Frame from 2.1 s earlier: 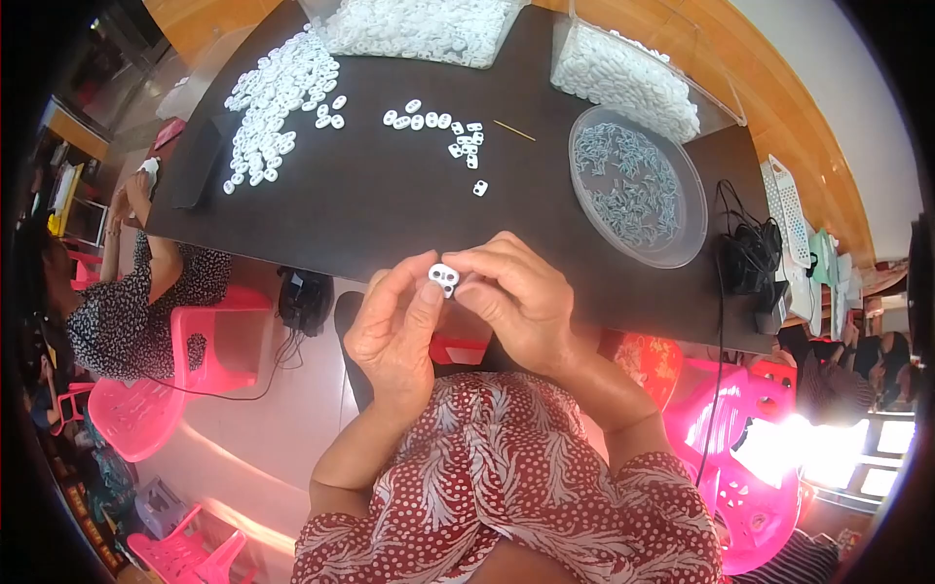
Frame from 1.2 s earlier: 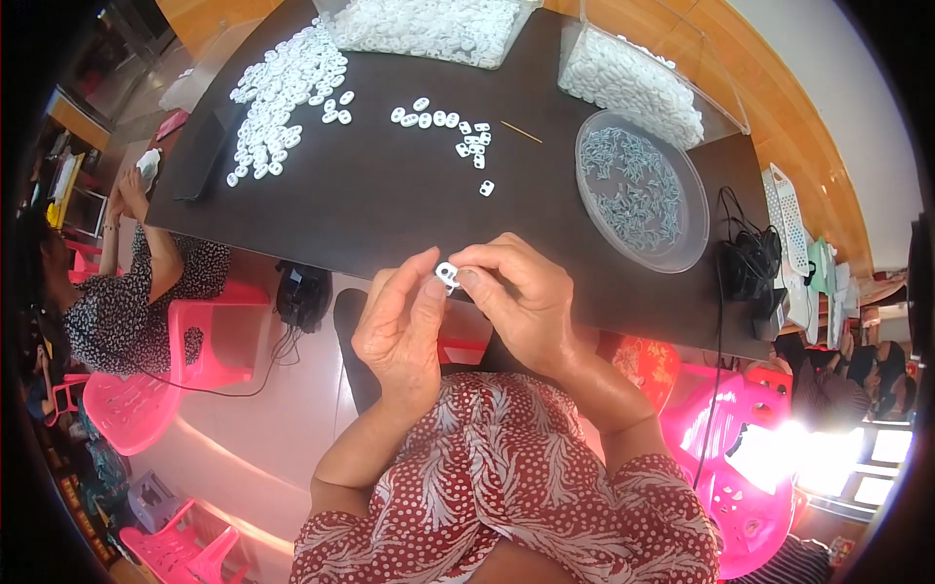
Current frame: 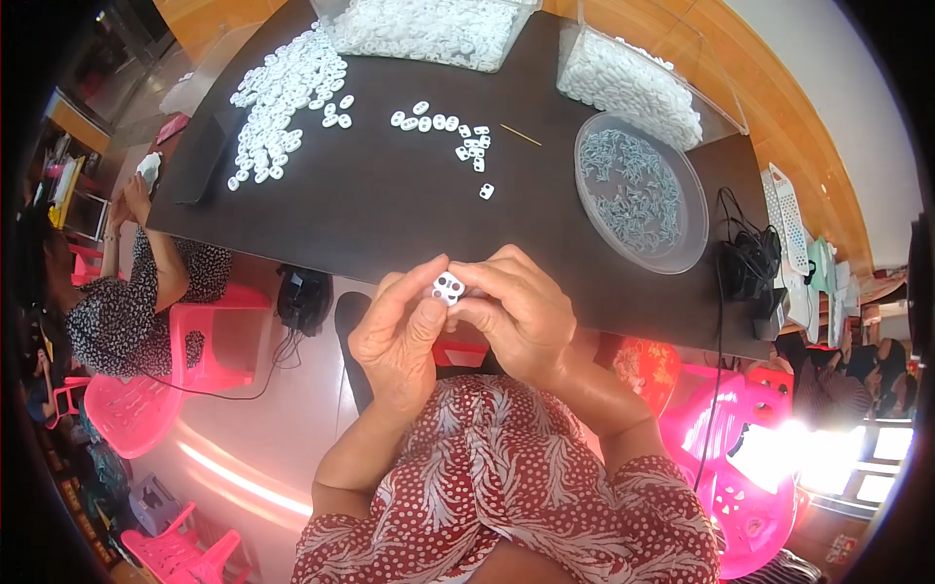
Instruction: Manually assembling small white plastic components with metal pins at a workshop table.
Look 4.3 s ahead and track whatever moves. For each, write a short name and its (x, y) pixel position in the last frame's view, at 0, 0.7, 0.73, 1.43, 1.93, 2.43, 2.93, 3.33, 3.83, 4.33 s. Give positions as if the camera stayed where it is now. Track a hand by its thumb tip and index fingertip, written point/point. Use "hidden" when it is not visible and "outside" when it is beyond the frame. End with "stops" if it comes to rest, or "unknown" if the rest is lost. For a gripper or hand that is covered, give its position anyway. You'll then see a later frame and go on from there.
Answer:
white plastic cord lock assembly: (449, 288) (445, 294) (444, 294) (437, 300) (436, 303) (446, 290) (715, 59) hidden hidden hidden
left hand: (441, 301)/(434, 261) (439, 307)/(434, 273) (440, 308)/(433, 274) (426, 314)/(424, 281) (429, 315)/(422, 287) (428, 294)/(433, 266) (455, 209)/(459, 195) (479, 202)/(473, 191) (488, 222)/(491, 208) (495, 242)/(487, 250)
right hand: (456, 302)/(461, 264) (451, 306)/(455, 269) (451, 307)/(455, 270) (439, 315)/(446, 275) (436, 317)/(442, 279) (451, 296)/(456, 269) (714, 59)/(722, 49) (645, 159)/(646, 149) (605, 184)/(603, 178) (601, 183)/(603, 181)

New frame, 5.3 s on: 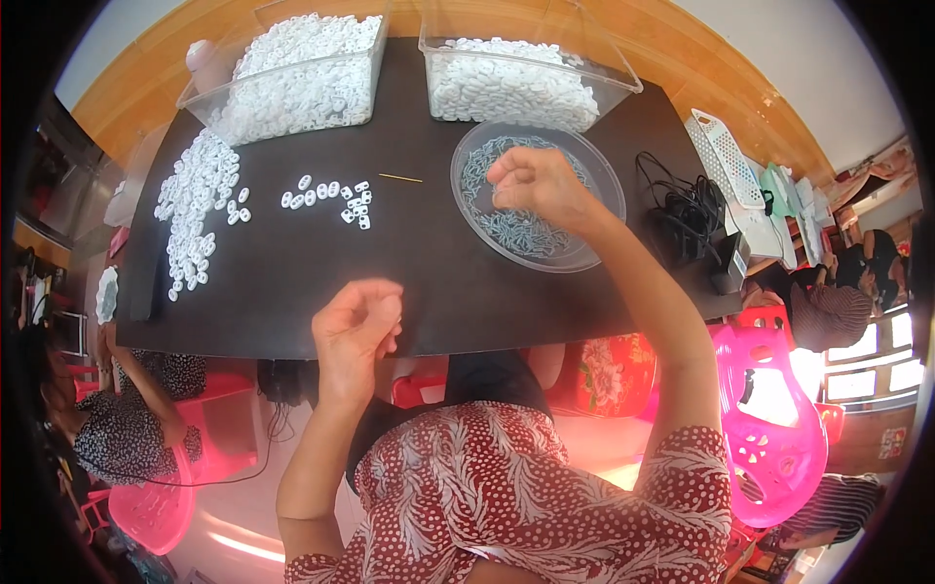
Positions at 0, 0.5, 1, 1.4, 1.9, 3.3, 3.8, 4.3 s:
white rectangular two-hole insert: hidden hidden hidden hidden (392, 269) (385, 279) (379, 278) (374, 276)
small metal spring pin: hidden (473, 218) (450, 226) (424, 236) (402, 249) (392, 256) (386, 252) hidden
left hand: (396, 292)/(399, 292) (472, 219)/(469, 229) (446, 221)/(444, 236) (417, 230)/(416, 244) (393, 246)/(397, 256) (386, 258)/(384, 263) (379, 263)/(381, 255) (371, 252)/(376, 257)
right hand: (499, 197)/(494, 180) (478, 234)/(470, 210) (458, 230)/(457, 218) (432, 237)/(435, 231) (413, 253)/(412, 247) (405, 259)/(397, 239) (393, 253)/(389, 236) (430, 237)/(420, 221)

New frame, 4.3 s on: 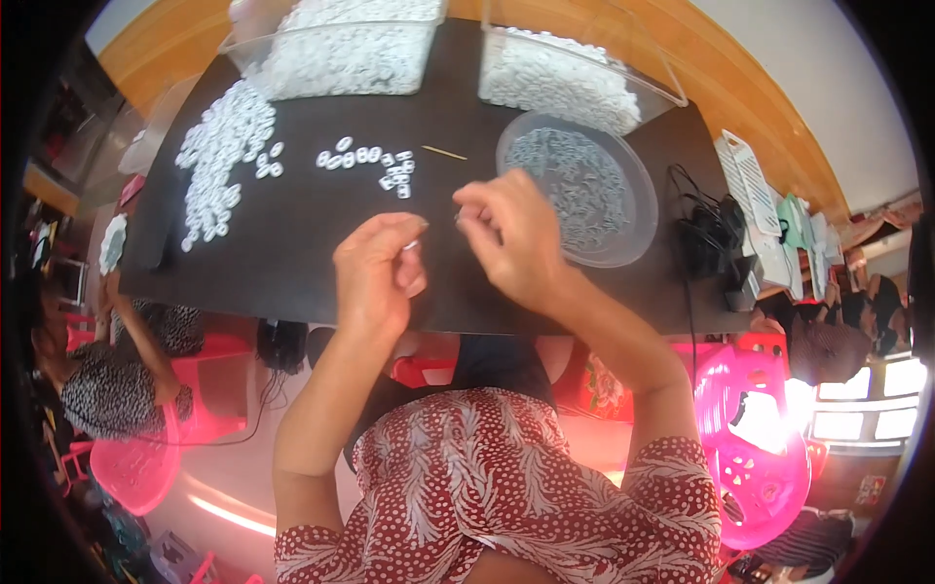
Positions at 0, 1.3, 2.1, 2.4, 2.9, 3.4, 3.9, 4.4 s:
white rectangular two-hole insert: (411, 245) (418, 264) (403, 265) stops
small metal spring pin: hidden (449, 242) (419, 258) (413, 272) (413, 275) (412, 277) (411, 274) (409, 270)
left hand: (412, 220)/(416, 225) (408, 245)/(421, 252) (394, 261)/(401, 259) (397, 268)/(404, 264) (392, 272)/(402, 268) unknown
right hand: (473, 213)/(468, 195) (452, 252)/(456, 244) (430, 263)/(432, 256) (429, 273)/(428, 267) unknown

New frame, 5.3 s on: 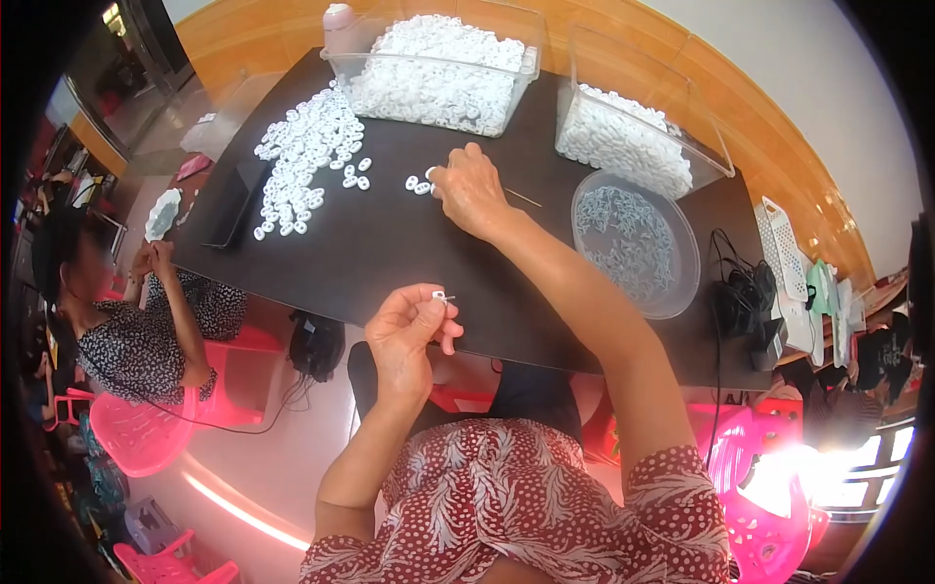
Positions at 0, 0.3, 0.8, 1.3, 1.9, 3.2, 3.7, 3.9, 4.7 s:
white rectangular two-hole insert: (438, 296) (428, 292) (437, 281) (453, 294) (462, 307) (463, 309) (472, 312) (472, 317) (466, 330)
small metal spring pin: (450, 298) (441, 292) (449, 280) (464, 298) (472, 302) hidden hidden hidden hidden
white oval two-hole shell: (438, 210) (438, 217) (465, 283) (490, 289) (486, 290) (476, 305) (470, 304) (475, 308) (466, 319)
left hand: (435, 296)/(440, 291) (426, 291)/(430, 286) (434, 281)/(437, 278) (449, 294)/(450, 287) (466, 312)/(460, 296) (467, 312)/(460, 295) (457, 305)/(456, 288) (456, 309)/(457, 295) (448, 326)/(448, 302)
right hand: (443, 188)/(440, 182) (444, 215)/(442, 207) (472, 291)/(475, 279) (491, 291)/(489, 276) (492, 290)/(485, 278) (486, 305)/(480, 291) (473, 324)/(472, 290) (475, 325)/(476, 289) (469, 339)/(472, 305)

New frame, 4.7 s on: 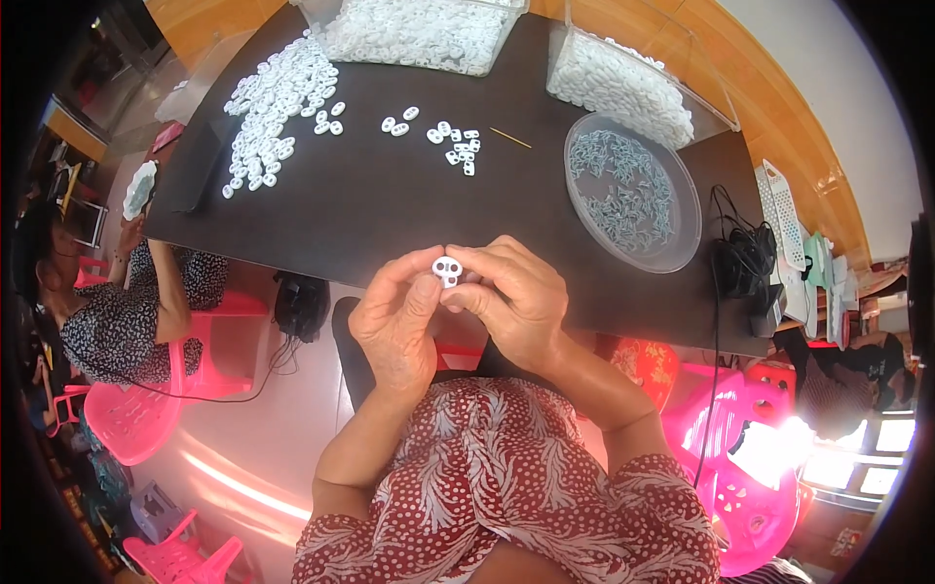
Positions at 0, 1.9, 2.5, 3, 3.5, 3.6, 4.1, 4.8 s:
white rectangular two-hole insert: (451, 156) (451, 156) hidden hidden hidden hidden (499, 245) (486, 259)
left hand: (429, 276)/(430, 249) (429, 286)/(435, 266) (444, 152)/(447, 148) (409, 158)/(408, 148) (451, 199)/(437, 192) (431, 206)/(420, 201) (484, 250)/(484, 236) (481, 255)/(479, 259)
right hand: (454, 291)/(456, 251) (444, 290)/(450, 265) (663, 46)/(663, 42) (506, 90)/(514, 84) (478, 214)/(484, 219) (464, 224)/(469, 232) (506, 255)/(502, 259) (597, 172)/(595, 170)

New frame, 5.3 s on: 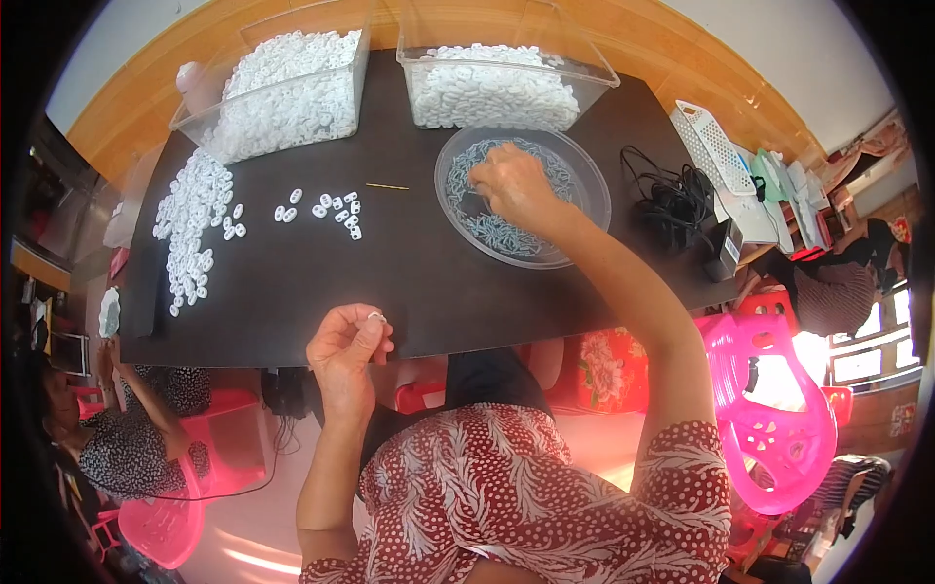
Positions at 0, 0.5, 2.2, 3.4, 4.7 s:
white rectangular two-hole insert: (377, 317) (376, 313) hidden (358, 340) (349, 335)

